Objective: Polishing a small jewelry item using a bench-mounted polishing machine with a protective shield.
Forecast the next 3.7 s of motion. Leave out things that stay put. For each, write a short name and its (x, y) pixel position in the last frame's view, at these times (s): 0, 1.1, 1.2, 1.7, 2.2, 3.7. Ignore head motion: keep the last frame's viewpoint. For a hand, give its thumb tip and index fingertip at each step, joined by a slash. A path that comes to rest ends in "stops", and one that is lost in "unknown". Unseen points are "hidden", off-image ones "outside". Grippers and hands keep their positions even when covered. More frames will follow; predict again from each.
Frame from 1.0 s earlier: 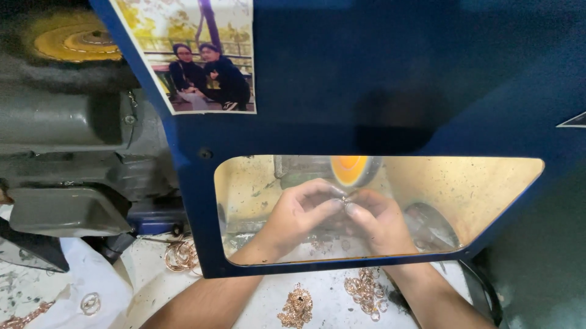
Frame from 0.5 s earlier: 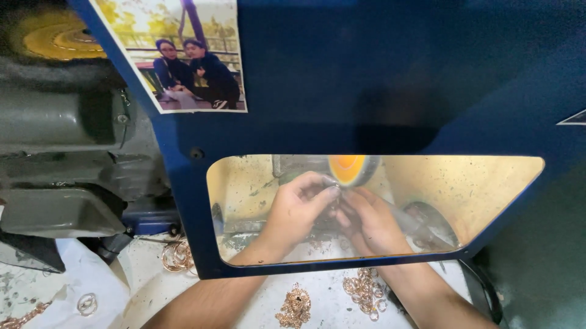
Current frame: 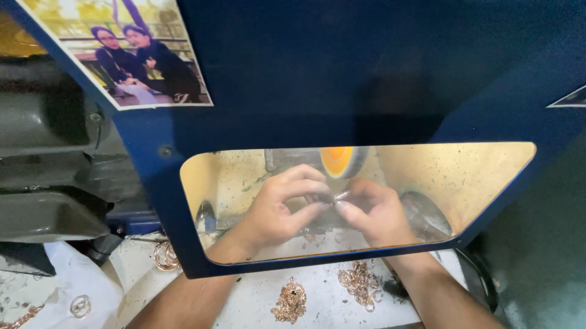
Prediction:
small metal jewelry piece: (334, 200) (328, 193) (327, 190) (334, 187) (336, 182) (328, 175)
left hand: (325, 203)/(337, 194) (325, 195)/(328, 192) (325, 192)/(326, 189) (331, 189)/(329, 180) (330, 182)/(334, 177) (328, 177)/(333, 175)
right hand: (335, 204)/(340, 198) (325, 200)/(332, 194) (323, 200)/(339, 188) (329, 190)/(342, 194) (333, 184)/(339, 185) (329, 178)/(328, 184)

